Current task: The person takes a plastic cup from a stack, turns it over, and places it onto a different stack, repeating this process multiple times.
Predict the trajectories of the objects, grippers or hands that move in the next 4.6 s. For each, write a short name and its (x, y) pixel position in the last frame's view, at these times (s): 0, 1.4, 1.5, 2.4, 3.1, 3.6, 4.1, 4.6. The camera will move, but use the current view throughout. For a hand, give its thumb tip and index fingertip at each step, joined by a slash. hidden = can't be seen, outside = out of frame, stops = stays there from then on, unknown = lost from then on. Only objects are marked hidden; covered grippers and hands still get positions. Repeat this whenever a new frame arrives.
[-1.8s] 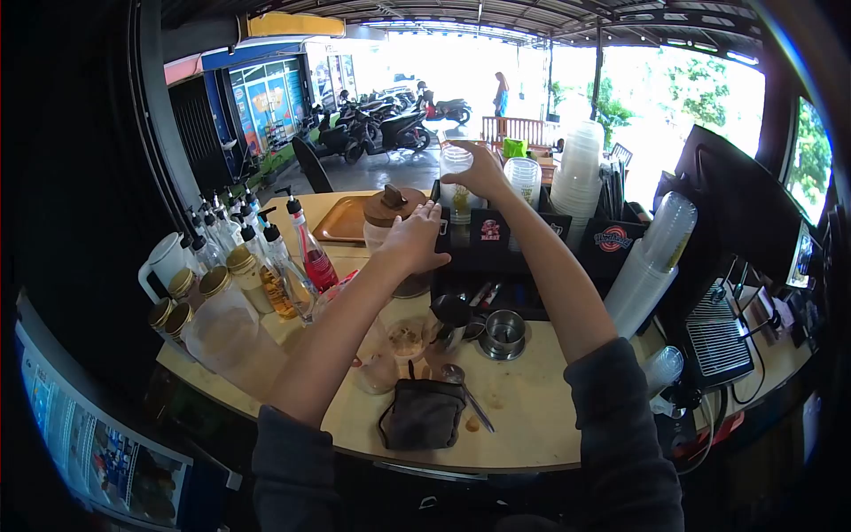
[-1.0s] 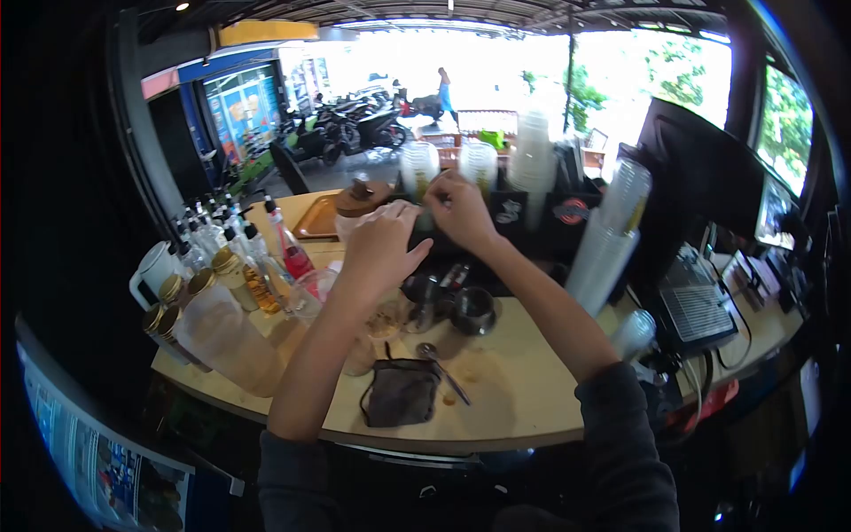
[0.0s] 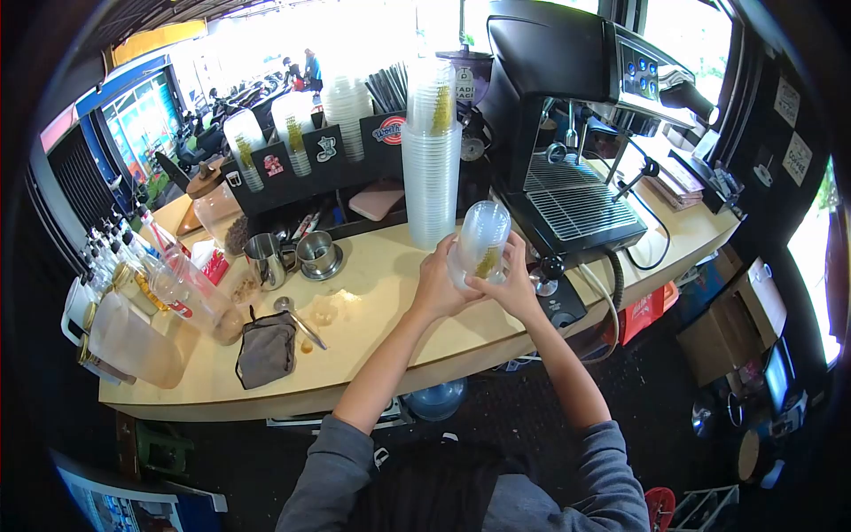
clear plastic cup with yellow logo: (481, 243) (538, 186) (541, 184) (409, 284) (274, 302) (248, 299) (257, 254) (261, 89)
left hand: (489, 290)/(456, 228) (475, 283)/(450, 242) (473, 281)/(445, 242) (376, 293)/(340, 214) (260, 321)/(251, 294) (238, 300)/(242, 282) (277, 277)/(237, 227) (270, 163)/(242, 135)
right hand: (468, 279)/(505, 224) (499, 223)/(524, 187) (502, 220)/(536, 181) (443, 334)/(444, 230) (305, 285)/(294, 283) (279, 320)/(269, 308) (244, 285)/(237, 216) (252, 86)/(270, 37)

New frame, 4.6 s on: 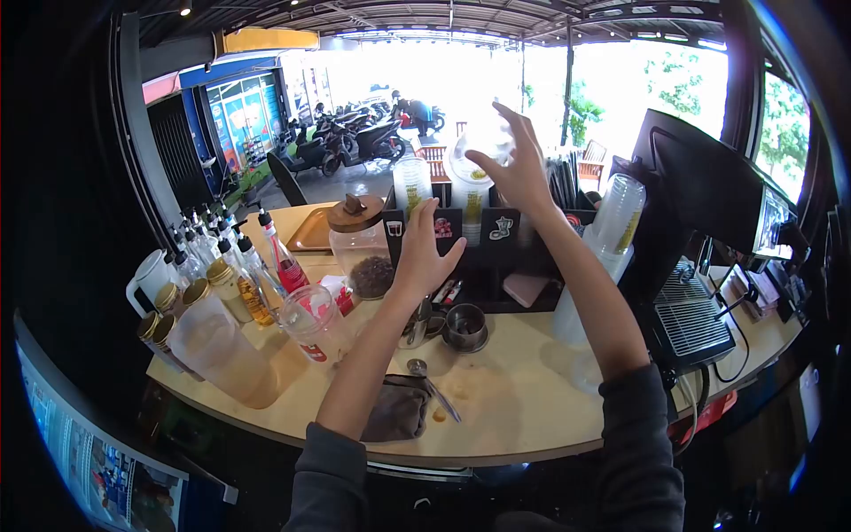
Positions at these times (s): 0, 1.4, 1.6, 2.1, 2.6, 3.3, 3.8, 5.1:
clear plastic cup with yellow logo: (476, 157) (471, 176) stops
clear plastic cup with yellow logo: (606, 357) (606, 357) (606, 357) (606, 357) (607, 358) (620, 359) (622, 358) (674, 345)
left hand: (460, 235)/(435, 195) (469, 237)/(454, 200) (496, 273)/(492, 250) (576, 351)/(581, 335) (577, 356)/(574, 337) (599, 395)/(590, 343) (600, 399)/(590, 344) (601, 399)/(588, 354)
right hand: (470, 152)/(497, 103) (468, 194)/(478, 160) (501, 267)/(507, 260) (612, 377)/(630, 353) (594, 372)/(617, 339) (600, 388)/(622, 347) (600, 390)/(628, 344) (644, 385)/(689, 331)

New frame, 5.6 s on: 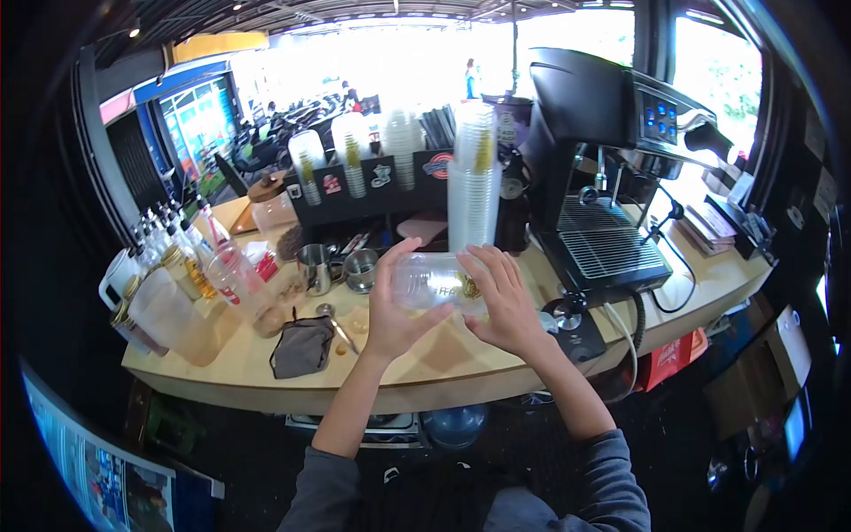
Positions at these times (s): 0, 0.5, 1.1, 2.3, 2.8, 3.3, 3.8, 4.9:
clear plastic cup with yellow logo: (439, 283) (339, 289) (286, 281) (295, 133) (303, 149) stops
clear plastic cup with yellow logo: (486, 297) (478, 301) (478, 301) (478, 301) (478, 301) (478, 301) (478, 301) (459, 285)
left hand: (441, 298)/(404, 237) (330, 304)/(304, 269) (278, 283)/(275, 264) (290, 207)/(283, 172) (285, 213)/(284, 173) (286, 209)/(282, 172) (321, 204)/(320, 187) (450, 278)/(429, 260)
right hand: (472, 311)/(461, 251) (379, 281)/(364, 275) (316, 294)/(308, 283) (277, 131)/(285, 98) (289, 149)/(293, 122) (290, 154)/(296, 123) (331, 194)/(336, 193) (494, 294)/(485, 284)

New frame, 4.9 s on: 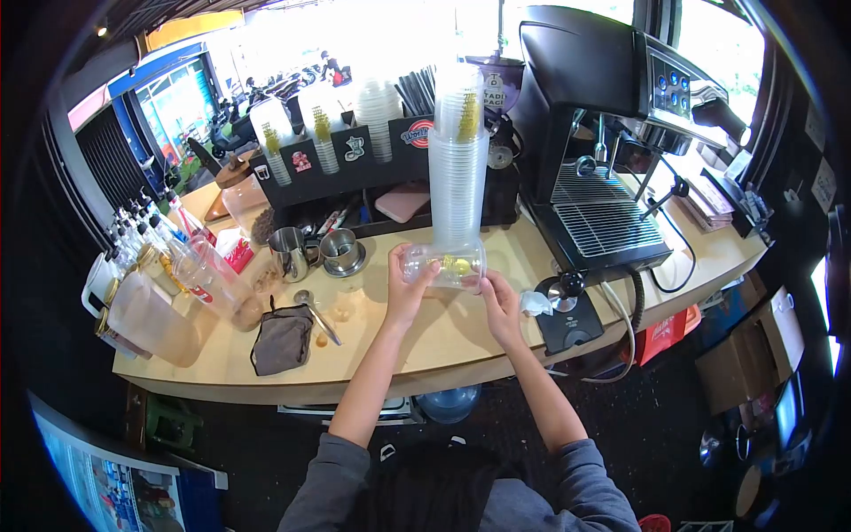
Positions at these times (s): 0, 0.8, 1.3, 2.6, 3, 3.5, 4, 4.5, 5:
clear plastic cup with yellow logo: (444, 266) (442, 268) (392, 259) (315, 109) stops
clear plastic cup with yellow logo: (460, 101) (460, 101) (460, 101) (460, 101) (460, 101) (460, 101) (476, 132) (475, 101) (479, 127)
left hand: (434, 260)/(410, 239) (427, 255)/(429, 249) (415, 270)/(375, 231) (315, 183)/(289, 138) (316, 165)/(293, 130) (470, 160)/(434, 120) (480, 196)/(459, 146) (482, 199)/(459, 155) (480, 187)/(459, 139)
right hand: (482, 277)/(473, 264) (475, 287)/(470, 274) (412, 291)/(438, 234) (295, 107)/(306, 81) (295, 107)/(307, 69) (442, 152)/(446, 140) (460, 182)/(494, 125) (458, 149)/(486, 109) (460, 175)/(490, 135)

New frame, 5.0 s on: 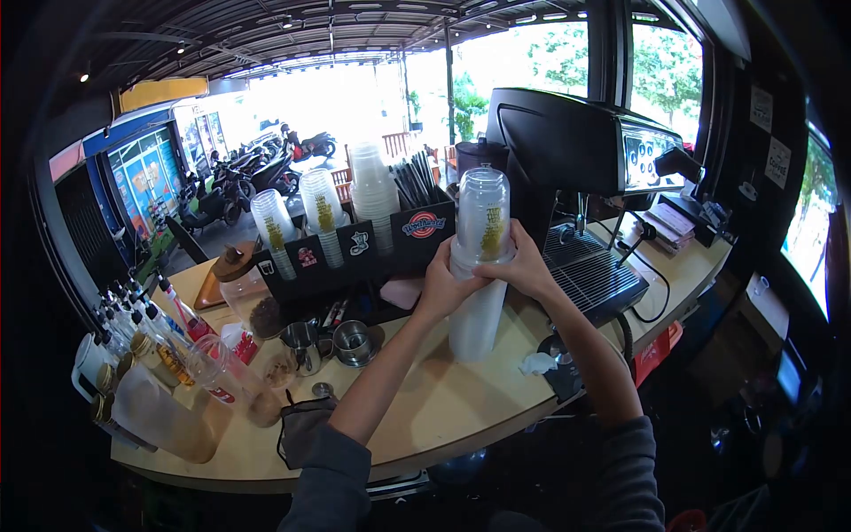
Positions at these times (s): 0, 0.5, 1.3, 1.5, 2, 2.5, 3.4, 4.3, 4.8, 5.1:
clear plastic cup with yellow logo: (483, 219) (441, 159) (296, 329) (296, 333) (305, 333) (312, 337) (253, 226) (269, 216) stops
left hand: (492, 275)/(464, 231) (440, 242)/(405, 201) (273, 338)/(268, 318) (275, 344)/(269, 322) (280, 350)/(276, 323) (289, 342)/(287, 320) (268, 268)/(226, 240) (285, 278)/(256, 247) (298, 289)/(276, 264) (401, 318)/(385, 288)
right hand: (476, 269)/(493, 226) (457, 207)/(472, 132) (331, 317)/(317, 313) (329, 321)/(316, 318) (340, 318)/(330, 315) (343, 335)/(334, 331) (241, 241)/(244, 182) (255, 218)/(256, 188) (263, 232)/(265, 204) (366, 294)/(370, 282)

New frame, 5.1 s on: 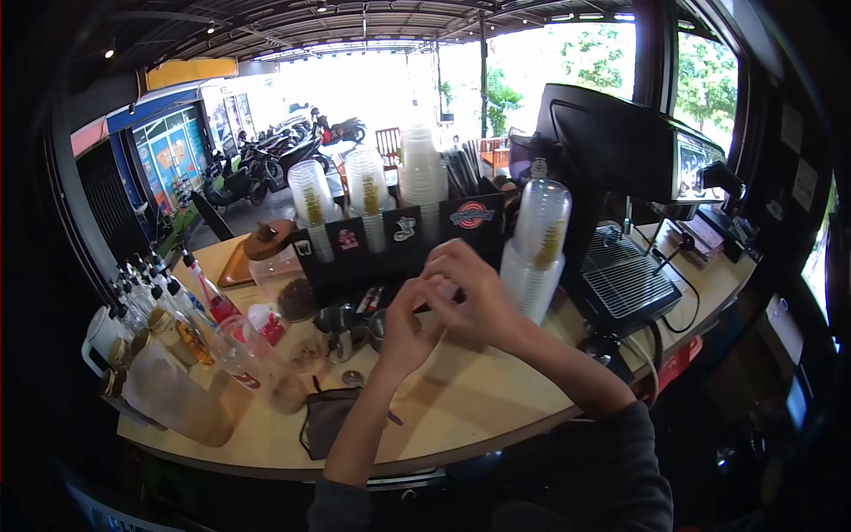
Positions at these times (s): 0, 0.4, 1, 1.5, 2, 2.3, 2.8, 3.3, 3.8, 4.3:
clear plastic cup with yellow logo: (543, 223) (540, 229) (546, 205) (511, 264) (461, 368) (468, 377) (473, 381) (426, 357) (343, 236) (293, 170)
left hand: (452, 310)/(438, 278) (554, 285)/(502, 233) (558, 284)/(500, 234) (500, 298)/(397, 207) (422, 368)/(413, 348) (436, 384)/(416, 358) (441, 384)/(425, 362) (420, 356)/(389, 333) (350, 286)/(307, 243) (324, 255)/(296, 225)
right hand: (424, 283)/(430, 270) (543, 278)/(577, 218) (541, 259)/(549, 211) (537, 282)/(537, 206) (496, 360)/(478, 348) (503, 360)/(485, 353) (501, 370)/(484, 360) (466, 364)/(470, 318) (345, 245)/(359, 185) (278, 164)/(283, 126)

